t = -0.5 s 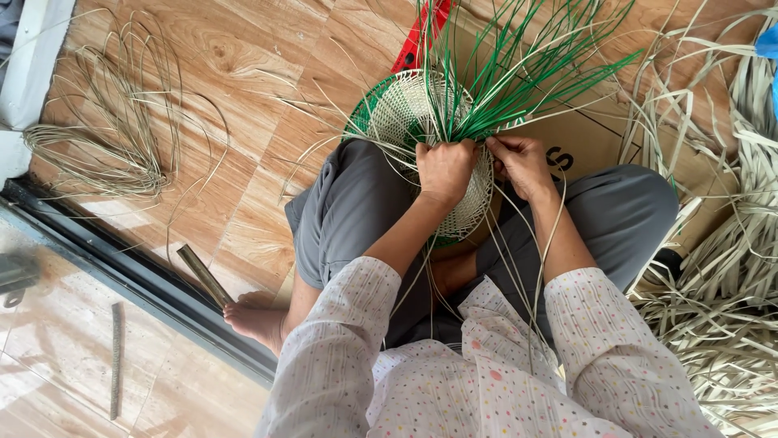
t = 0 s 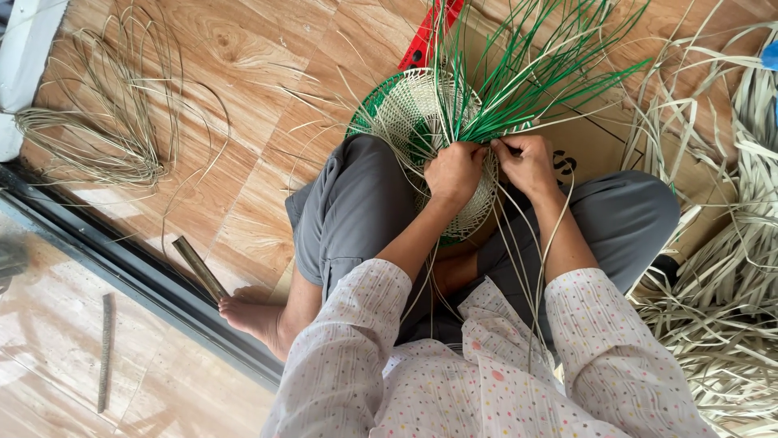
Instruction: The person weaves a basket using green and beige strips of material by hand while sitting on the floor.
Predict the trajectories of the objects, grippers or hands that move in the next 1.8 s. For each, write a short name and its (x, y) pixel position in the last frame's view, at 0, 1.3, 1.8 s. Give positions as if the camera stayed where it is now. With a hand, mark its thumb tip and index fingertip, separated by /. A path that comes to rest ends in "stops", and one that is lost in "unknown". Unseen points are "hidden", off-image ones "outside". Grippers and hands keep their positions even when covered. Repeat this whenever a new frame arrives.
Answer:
left hand: (481, 151)/(482, 153) (488, 145)/(476, 147) (467, 110)/(464, 133)

